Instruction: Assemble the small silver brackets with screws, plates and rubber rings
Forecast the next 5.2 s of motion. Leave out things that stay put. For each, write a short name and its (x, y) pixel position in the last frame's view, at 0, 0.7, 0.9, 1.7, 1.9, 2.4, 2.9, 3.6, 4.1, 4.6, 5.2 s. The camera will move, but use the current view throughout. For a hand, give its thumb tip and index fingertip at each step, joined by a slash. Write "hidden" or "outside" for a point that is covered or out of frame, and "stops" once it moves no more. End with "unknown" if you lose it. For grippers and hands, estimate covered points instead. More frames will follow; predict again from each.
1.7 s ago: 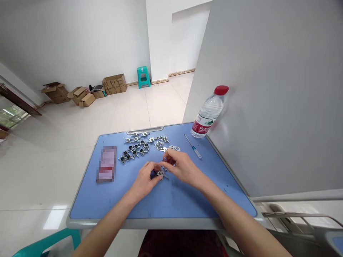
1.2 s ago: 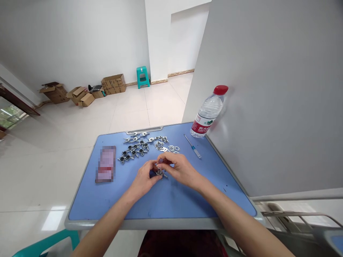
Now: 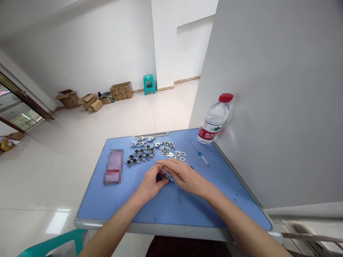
right hand: (166, 167)/(156, 167) (163, 167)/(161, 172) (165, 167)/(161, 169) (171, 165)/(171, 170) (171, 165)/(170, 170) (170, 167)/(172, 171) (171, 166)/(172, 171) (170, 167)/(168, 172) (171, 165)/(165, 165) (170, 166)/(169, 174) (168, 166)/(166, 171)

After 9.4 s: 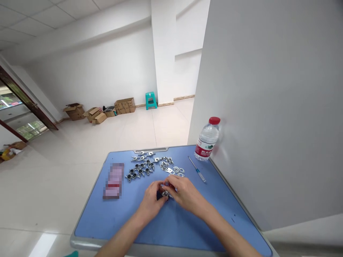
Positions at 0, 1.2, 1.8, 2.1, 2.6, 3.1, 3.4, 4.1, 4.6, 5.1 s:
silver bracket with plate: (166, 193) (132, 161) (132, 158) stops
silver bracket with black center: hidden hidden hidden (133, 170) (134, 174) (131, 182) (142, 193) (150, 197) (157, 198) (158, 198)
left hand: (165, 196)/(167, 186) (131, 163)/(130, 156) (133, 161)/(133, 156) (135, 169)/(136, 166) (131, 179)/(134, 172) (132, 184)/(132, 173) (143, 194)/(144, 183) (155, 203)/(154, 193) (157, 205)/(160, 195) (156, 206)/(159, 192)
right hand: (166, 184)/(168, 190) (170, 171)/(171, 175) (172, 169)/(173, 173) (179, 162)/(180, 165) (184, 158)/(184, 162) (183, 159)/(184, 162) (180, 161)/(182, 164) (181, 161)/(182, 165) stops

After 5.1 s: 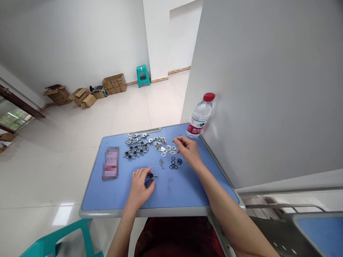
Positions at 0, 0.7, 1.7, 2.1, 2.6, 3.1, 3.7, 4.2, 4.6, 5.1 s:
small silver insert: hidden hidden hidden hidden hidden hidden (168, 143) (154, 173) stops
right hand: (174, 140)/(173, 144) (171, 149)/(171, 151) (169, 159)/(165, 161) (167, 161)/(163, 162) (172, 151)/(168, 151) (167, 142)/(166, 144) (169, 143)/(167, 145) (158, 168)/(156, 172) (157, 168)/(154, 169) (159, 165)/(157, 167)

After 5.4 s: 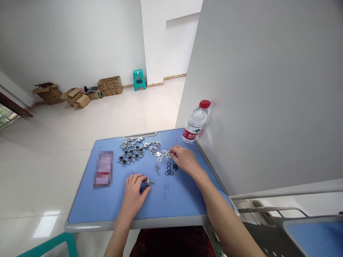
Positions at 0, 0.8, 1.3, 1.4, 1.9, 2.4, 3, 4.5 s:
black rubber ring: (169, 163) (169, 163) (168, 165) (168, 165) (167, 165) (151, 171) (148, 178) (147, 181)
right hand: (172, 153)/(170, 155) (171, 163)/(169, 165) (172, 167)/(167, 168) (173, 167)/(168, 169) (169, 164)/(167, 167) (153, 169)/(151, 171) (152, 175)/(148, 176) (164, 160)/(160, 159)

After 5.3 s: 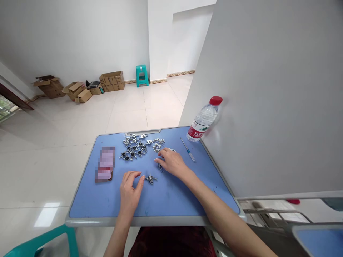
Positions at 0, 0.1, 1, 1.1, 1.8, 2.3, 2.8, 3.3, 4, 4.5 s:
silver oval plate: hidden hidden hidden hidden (168, 158) (167, 156) (161, 153) (152, 162) (151, 175) (150, 177)
left hand: (142, 176)/(142, 175) (142, 176)/(142, 175) (165, 155)/(167, 155) (165, 155)/(167, 155) (164, 157)/(166, 157) (164, 158)/(168, 158) (160, 152)/(158, 156) (152, 159)/(147, 165) (149, 180)/(151, 167) (150, 182)/(151, 175)
right hand: (158, 160)/(159, 157) (157, 161)/(158, 158) (172, 159)/(170, 158) (171, 162)/(169, 159) (172, 159)/(171, 159) (171, 159)/(169, 158) (165, 156)/(161, 153) (159, 162)/(156, 166) (158, 173)/(155, 177) (162, 172)/(156, 172)

